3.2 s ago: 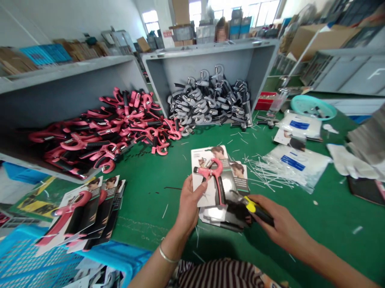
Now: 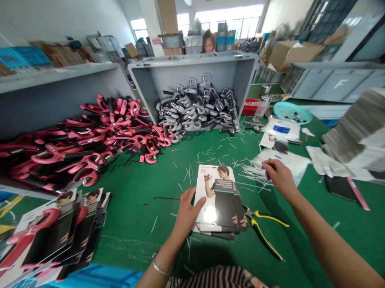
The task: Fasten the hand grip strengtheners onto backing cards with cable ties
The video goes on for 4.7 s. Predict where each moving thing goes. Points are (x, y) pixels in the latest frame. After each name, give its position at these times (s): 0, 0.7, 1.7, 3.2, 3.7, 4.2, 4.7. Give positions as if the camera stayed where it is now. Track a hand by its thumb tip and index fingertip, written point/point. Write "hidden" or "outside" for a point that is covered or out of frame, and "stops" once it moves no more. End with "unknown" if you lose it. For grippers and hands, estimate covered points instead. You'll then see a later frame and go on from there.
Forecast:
printed backing card: (216, 196) (186, 196) (182, 196) (190, 193) (194, 195) (205, 190) (198, 201)
white cable tie: (260, 167) (204, 174) (196, 189) (195, 190) hidden hidden hidden
white cable tie: hidden hidden hidden hidden hidden (251, 163) (197, 163)
left hand: (201, 198)/(198, 187) (179, 197)/(178, 191) (187, 192)/(188, 189) (180, 190)/(181, 186) (188, 201)/(190, 192) (187, 197)/(188, 194) (182, 187)/(187, 186)
right hand: (263, 164)/(264, 166) (201, 178)/(200, 179) (194, 189)/(191, 191) (195, 191)/(193, 193) (242, 184)/(241, 184) (257, 167)/(254, 164) (205, 170)/(205, 171)

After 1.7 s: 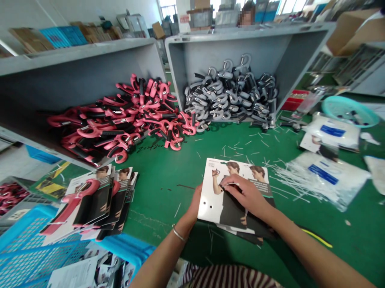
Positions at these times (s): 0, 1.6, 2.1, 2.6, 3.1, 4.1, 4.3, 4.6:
printed backing card: (223, 193) (230, 191) (233, 194) (245, 190) (240, 202) (235, 200) stops
white cable tie: hidden hidden hidden (301, 168) (263, 161) (225, 172) (225, 173) (222, 182)
left hand: (217, 187)/(216, 183) (211, 183)/(210, 179) (221, 197)/(220, 187) (218, 192)/(217, 188) (214, 181)/(216, 180) (210, 205)/(213, 204) (212, 208)/(215, 209) (211, 200)/(215, 201)
right hand: (227, 185)/(223, 186) (229, 188)/(226, 190) (280, 190)/(278, 188) (304, 173)/(298, 169) (250, 169)/(248, 169) (225, 180)/(224, 166) (224, 176)/(222, 169) (224, 179)/(224, 180)

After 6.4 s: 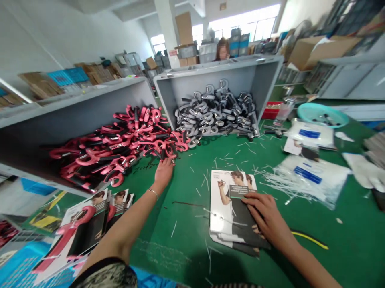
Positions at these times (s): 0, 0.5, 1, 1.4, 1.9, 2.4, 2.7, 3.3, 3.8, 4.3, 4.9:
pink and black hand gripper: (168, 152) (220, 190) (249, 197) (239, 198) (243, 206) (240, 203) (240, 203) (239, 203) (239, 203) (239, 203) (234, 206)
left hand: (174, 166)/(178, 163) (213, 177)/(216, 185) (231, 185)/(236, 179) (225, 196)/(228, 191) (238, 193)/(241, 193) (235, 195)/(238, 195) (234, 196)/(238, 196) (233, 197)/(237, 196) (233, 197)/(237, 197) (232, 191)/(233, 196) (231, 229)/(220, 212)
right hand: (251, 207)/(244, 202) (225, 213)/(227, 198) (255, 194)/(247, 193) (250, 197)/(244, 192) (240, 203)/(238, 205) (237, 203)/(235, 207) (237, 202)/(235, 206) (235, 203)/(234, 207) (235, 203)/(235, 208) (236, 198)/(233, 196) (239, 217)/(237, 217)

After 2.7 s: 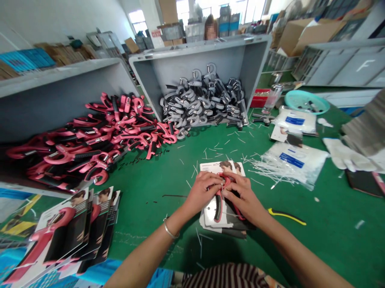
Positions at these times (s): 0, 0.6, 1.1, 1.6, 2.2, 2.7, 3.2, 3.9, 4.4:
white cable tie: hidden hidden hidden hidden hidden (204, 211) (217, 210) (221, 212) (220, 212)
left hand: (222, 186)/(226, 185) (221, 186)/(225, 185) (221, 186)/(225, 186) (220, 180)/(221, 185) (219, 217)/(209, 202) (199, 208)/(205, 207) (215, 210)/(216, 209) (218, 210)/(219, 211) (218, 210)/(219, 211)
right hand: (224, 191)/(223, 195) (223, 192)/(222, 196) (223, 192)/(222, 197) (224, 187)/(221, 185) (227, 206)/(225, 205) (215, 211)/(214, 213) (225, 208)/(226, 210) (227, 211)/(229, 216) (224, 211)/(227, 215)

